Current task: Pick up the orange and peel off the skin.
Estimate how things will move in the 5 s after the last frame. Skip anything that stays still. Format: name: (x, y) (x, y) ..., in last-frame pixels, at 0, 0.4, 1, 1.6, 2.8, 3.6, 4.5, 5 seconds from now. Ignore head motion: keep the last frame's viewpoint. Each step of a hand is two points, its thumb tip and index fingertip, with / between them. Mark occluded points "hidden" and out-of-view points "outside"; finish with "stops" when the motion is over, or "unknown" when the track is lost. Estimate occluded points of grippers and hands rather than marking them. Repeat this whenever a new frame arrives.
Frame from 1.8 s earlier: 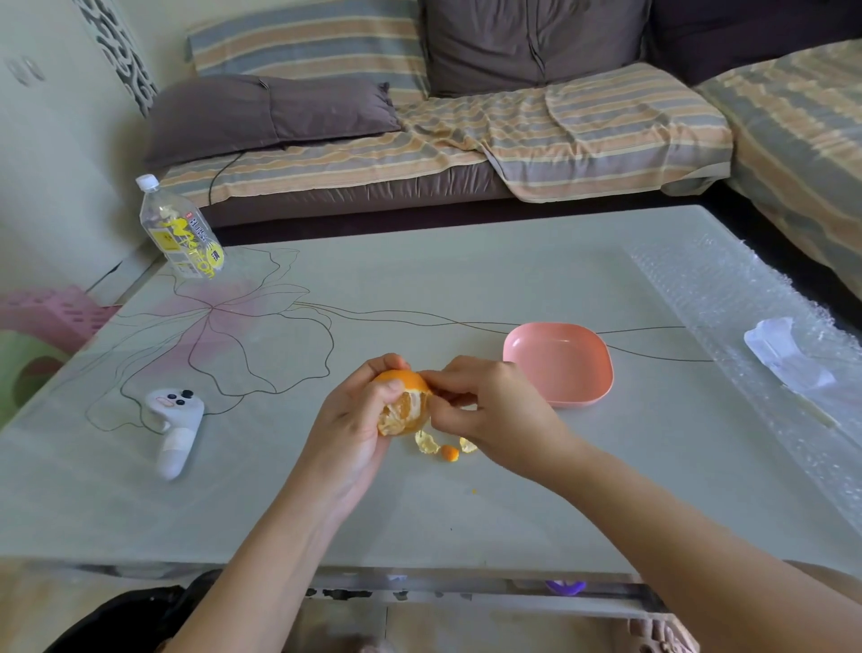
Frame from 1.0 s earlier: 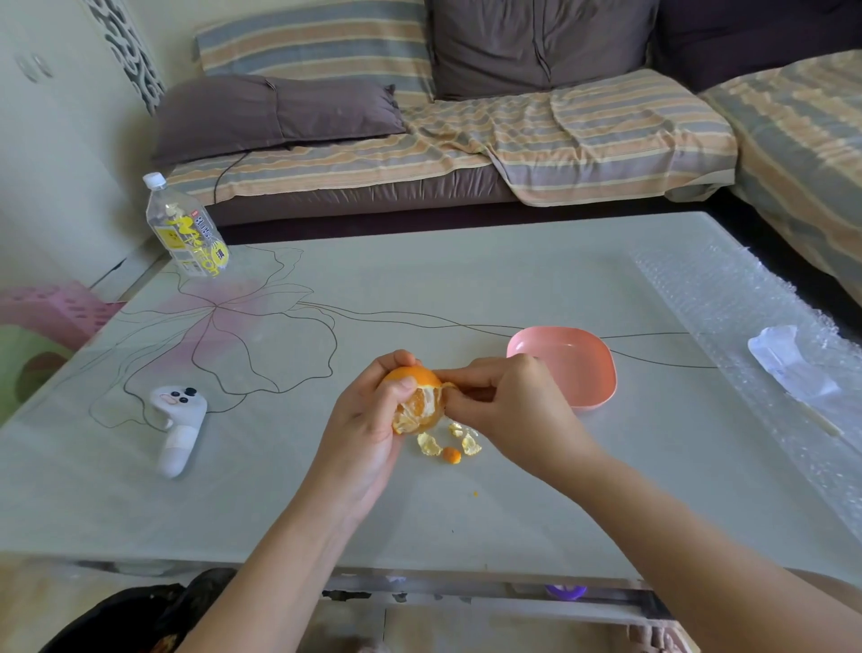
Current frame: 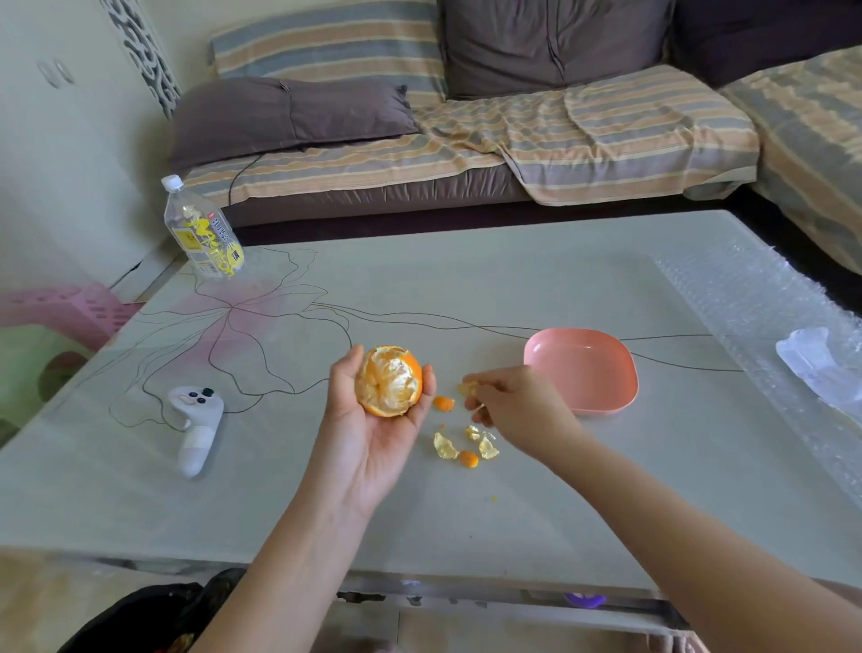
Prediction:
orange: (389, 381) (397, 380) (421, 388) (419, 387) (441, 390) (407, 383) (422, 392) (424, 392)
left hand: (371, 338)/(391, 352) (395, 354)/(411, 356) (442, 380)/(432, 352) (428, 376)/(434, 353) (441, 380)/(458, 365) (410, 360)/(424, 358) (443, 382)/(435, 354) (445, 384)/(440, 356)
right hand: (483, 389)/(467, 395) (422, 390)/(424, 370) (460, 396)/(472, 421) (453, 397)/(470, 415) (494, 382)/(476, 402) (420, 386)/(413, 373) (454, 398)/(476, 422) (466, 395)/(485, 417)

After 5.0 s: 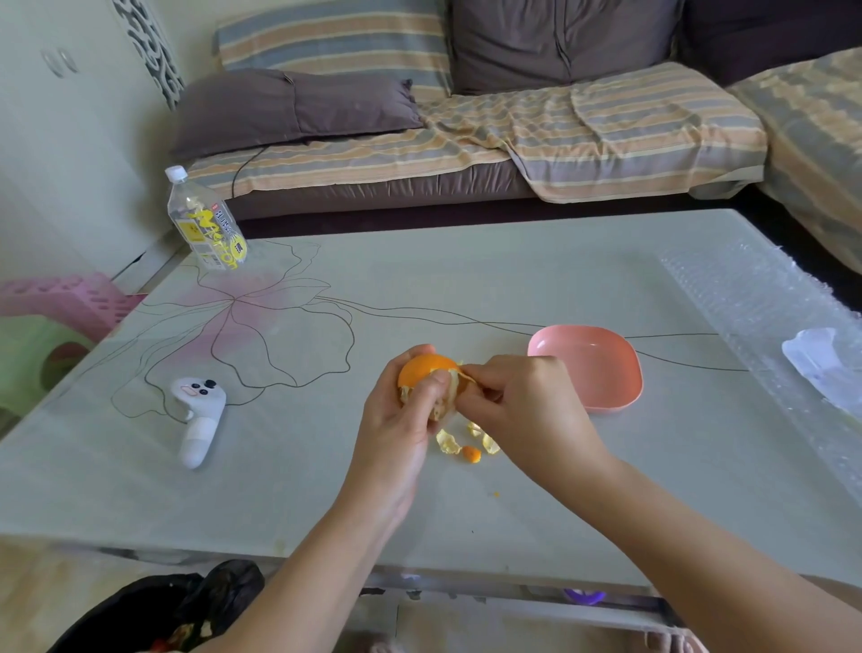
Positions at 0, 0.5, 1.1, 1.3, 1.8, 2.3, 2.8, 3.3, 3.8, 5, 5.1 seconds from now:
left hand: (451, 377)/(446, 349) (421, 355)/(445, 348) (406, 351)/(435, 365) (423, 354)/(447, 363) (425, 359)/(447, 369) (428, 352)/(453, 357) (437, 357)/(464, 357) (427, 355)/(454, 347) (418, 350)/(441, 342) (461, 418)/(440, 359) (456, 407)/(433, 351)
right hand: (472, 389)/(491, 412) (487, 344)/(472, 362) (429, 386)/(429, 354) (449, 391)/(449, 392) (458, 387)/(469, 407) (459, 372)/(448, 376) (484, 368)/(503, 400) (476, 357)/(474, 374) (476, 379)/(461, 405) (458, 390)/(449, 393) (449, 386)/(425, 376)

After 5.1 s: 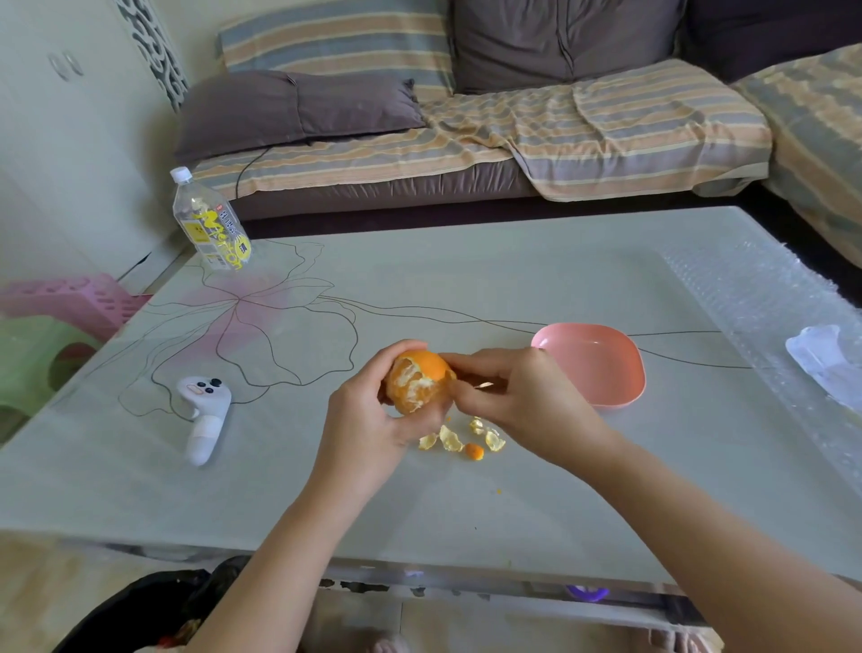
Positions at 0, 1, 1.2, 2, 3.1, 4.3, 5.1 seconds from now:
orange: (419, 382) (430, 366) (427, 362) (438, 390) (438, 393) (450, 391) (447, 378)
left hand: (458, 403)/(435, 349) (455, 387)/(442, 337) (461, 386)/(442, 333) (460, 423)/(447, 363) (461, 422)/(453, 383) (484, 416)/(469, 383) (488, 401)/(462, 346)
right hand: (451, 384)/(427, 373) (481, 348)/(465, 358) (476, 366)/(463, 382) (463, 402)/(483, 408) (489, 389)/(499, 415) (483, 367)/(463, 366) (469, 343)/(453, 342)

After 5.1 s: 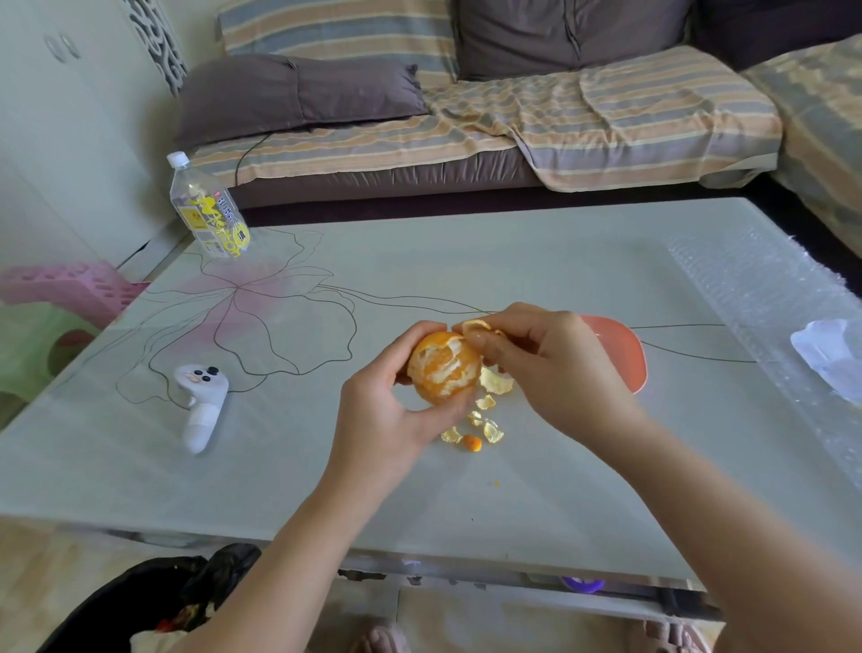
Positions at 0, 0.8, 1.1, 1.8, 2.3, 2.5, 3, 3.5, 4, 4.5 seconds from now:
orange: (444, 368) (453, 364) (445, 357) (433, 386) (448, 345) (434, 355) (440, 371) (440, 369) (433, 370) (444, 374)
left hand: (487, 391)/(461, 336) (491, 396)/(466, 328) (484, 388)/(456, 325) (457, 428)/(424, 342) (448, 362)/(453, 357) (433, 348)/(454, 352) (467, 393)/(453, 347) (469, 374)/(463, 353) (459, 375)/(450, 346) (473, 388)/(453, 346)
right hand: (468, 332)/(452, 331) (485, 321)/(465, 337) (500, 338)/(490, 335) (438, 397)/(423, 367) (446, 363)/(440, 336) (440, 390)/(434, 319) (466, 381)/(446, 353) (468, 369)/(458, 367) (459, 370)/(444, 362) (484, 372)/(449, 365)

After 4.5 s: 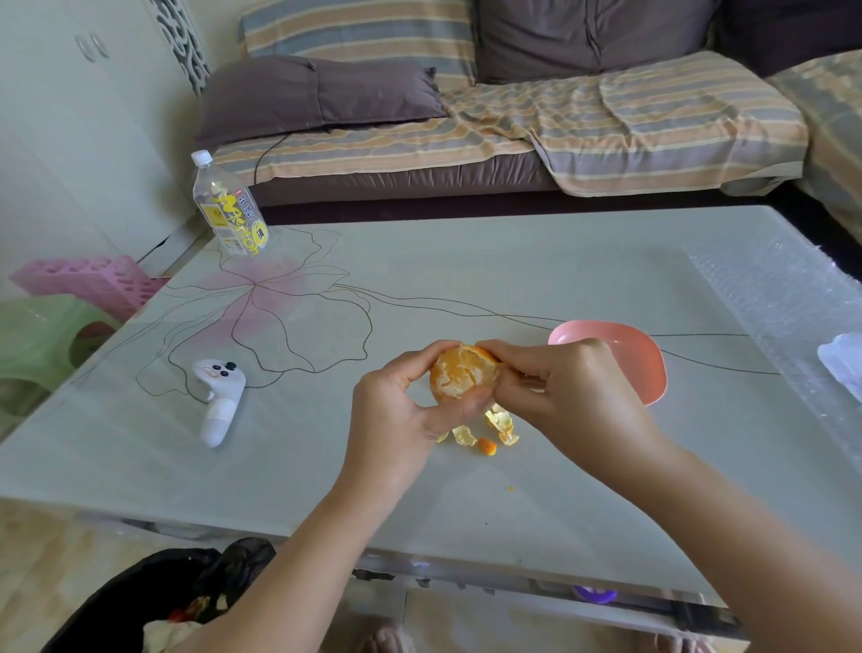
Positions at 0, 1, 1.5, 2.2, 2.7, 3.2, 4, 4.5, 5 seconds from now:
orange: (465, 377) (459, 366) (463, 366) (435, 344) (454, 353) (454, 348) (458, 345) (416, 339) (442, 348)
left hand: (495, 392)/(474, 349) (486, 374)/(478, 344) (486, 374)/(486, 361) (425, 342)/(455, 332) (481, 371)/(475, 343) (476, 363)/(476, 341) (452, 343)/(484, 331) (394, 326)/(438, 334) (446, 345)/(455, 338)
right hand: (505, 376)/(469, 368) (511, 365)/(477, 366) (514, 356)/(504, 383) (507, 370)/(508, 370) (489, 365)/(487, 381) (489, 357)/(465, 363) (508, 341)/(483, 346) (489, 343)/(473, 354) (478, 355)/(478, 375)

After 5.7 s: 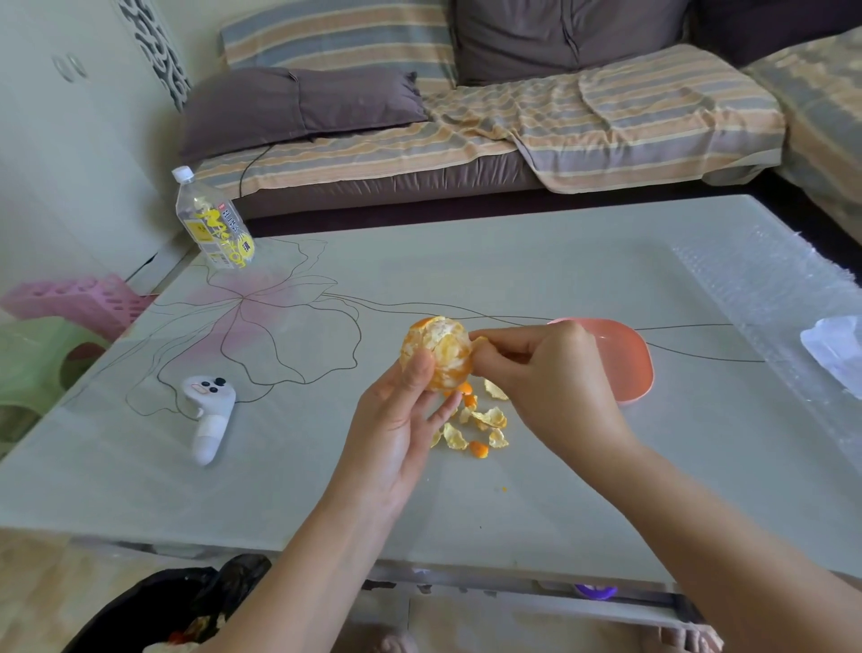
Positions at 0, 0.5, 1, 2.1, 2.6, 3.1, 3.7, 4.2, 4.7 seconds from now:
orange: (438, 353) (437, 348) (429, 353) (448, 368) (453, 375) (451, 361) (438, 358) (458, 371) (439, 370)
left hand: (436, 355)/(457, 342) (424, 353)/(465, 335) (409, 352)/(471, 328) (423, 357)/(478, 347) (426, 359)/(493, 349) (475, 370)/(482, 373) (456, 371)/(469, 365) (479, 393)/(488, 381) (459, 406)/(465, 375)
right hand: (485, 353)/(468, 363) (479, 340)/(454, 349) (471, 338)/(450, 342) (487, 338)/(474, 358) (490, 352)/(489, 385) (494, 345)/(509, 373) (471, 341)/(465, 332) (497, 348)/(472, 348) (490, 333)/(463, 339)

